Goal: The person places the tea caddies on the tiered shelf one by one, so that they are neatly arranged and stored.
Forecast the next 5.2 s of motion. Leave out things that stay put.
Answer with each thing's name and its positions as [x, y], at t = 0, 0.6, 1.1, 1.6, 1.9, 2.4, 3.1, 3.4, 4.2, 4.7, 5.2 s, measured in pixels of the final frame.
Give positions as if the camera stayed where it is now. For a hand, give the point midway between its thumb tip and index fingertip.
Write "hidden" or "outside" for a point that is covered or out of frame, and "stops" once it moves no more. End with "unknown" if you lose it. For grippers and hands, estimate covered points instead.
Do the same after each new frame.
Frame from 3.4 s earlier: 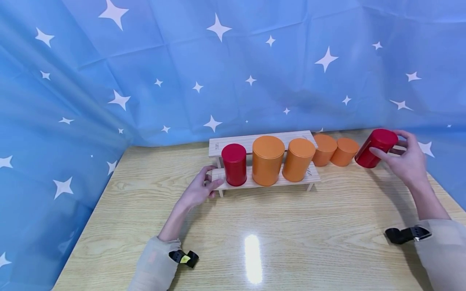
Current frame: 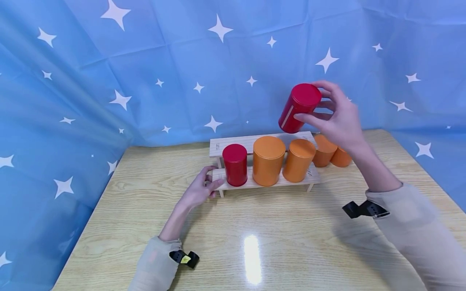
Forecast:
tall red tea caddy: [299, 108] [272, 114] [252, 119] [238, 122] [234, 123] [233, 127] stops
right hand: [312, 100] [280, 105] [259, 110] [245, 113] [239, 114] [237, 119] [236, 121] [236, 119] [259, 112] [287, 108] [312, 111]

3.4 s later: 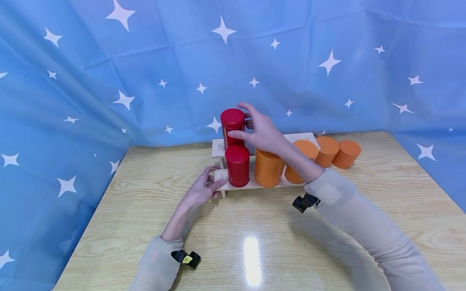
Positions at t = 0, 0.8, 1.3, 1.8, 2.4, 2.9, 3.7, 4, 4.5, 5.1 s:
right hand: [239, 120] [262, 112] [290, 109] [315, 112] [339, 121] [353, 128] [362, 136] [360, 142] [354, 149] [356, 147]

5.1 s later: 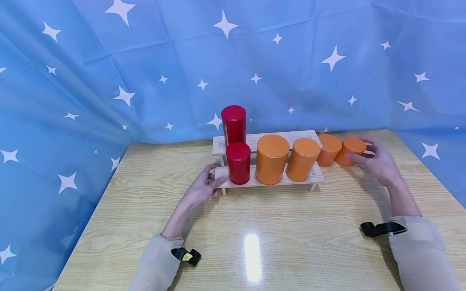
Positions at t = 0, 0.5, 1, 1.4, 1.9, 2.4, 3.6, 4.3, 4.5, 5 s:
small orange tea caddy: [350, 151] [360, 142] [361, 131] [347, 128] [328, 122] [304, 116] [272, 121] [270, 125] stops
right hand: [359, 146] [370, 137] [370, 127] [356, 125] [336, 118] [313, 113] [279, 117] [276, 120] stops

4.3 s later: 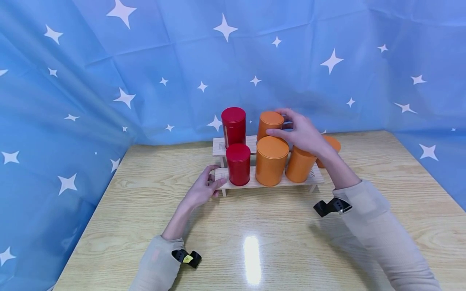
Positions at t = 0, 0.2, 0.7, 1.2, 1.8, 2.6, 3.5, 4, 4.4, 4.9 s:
right hand: [276, 121] [276, 122] [275, 124] [275, 123] [279, 115] [305, 106] [336, 120] [342, 129] [339, 137] [334, 144]

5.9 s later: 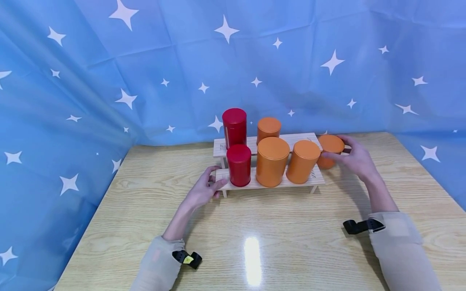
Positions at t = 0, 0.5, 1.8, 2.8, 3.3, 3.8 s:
wide orange tea caddy: [331, 150] [334, 141] [328, 130] [311, 129] [306, 130] [304, 131]
right hand: [335, 144] [345, 134] [341, 122] [322, 120] [316, 122] [316, 121]

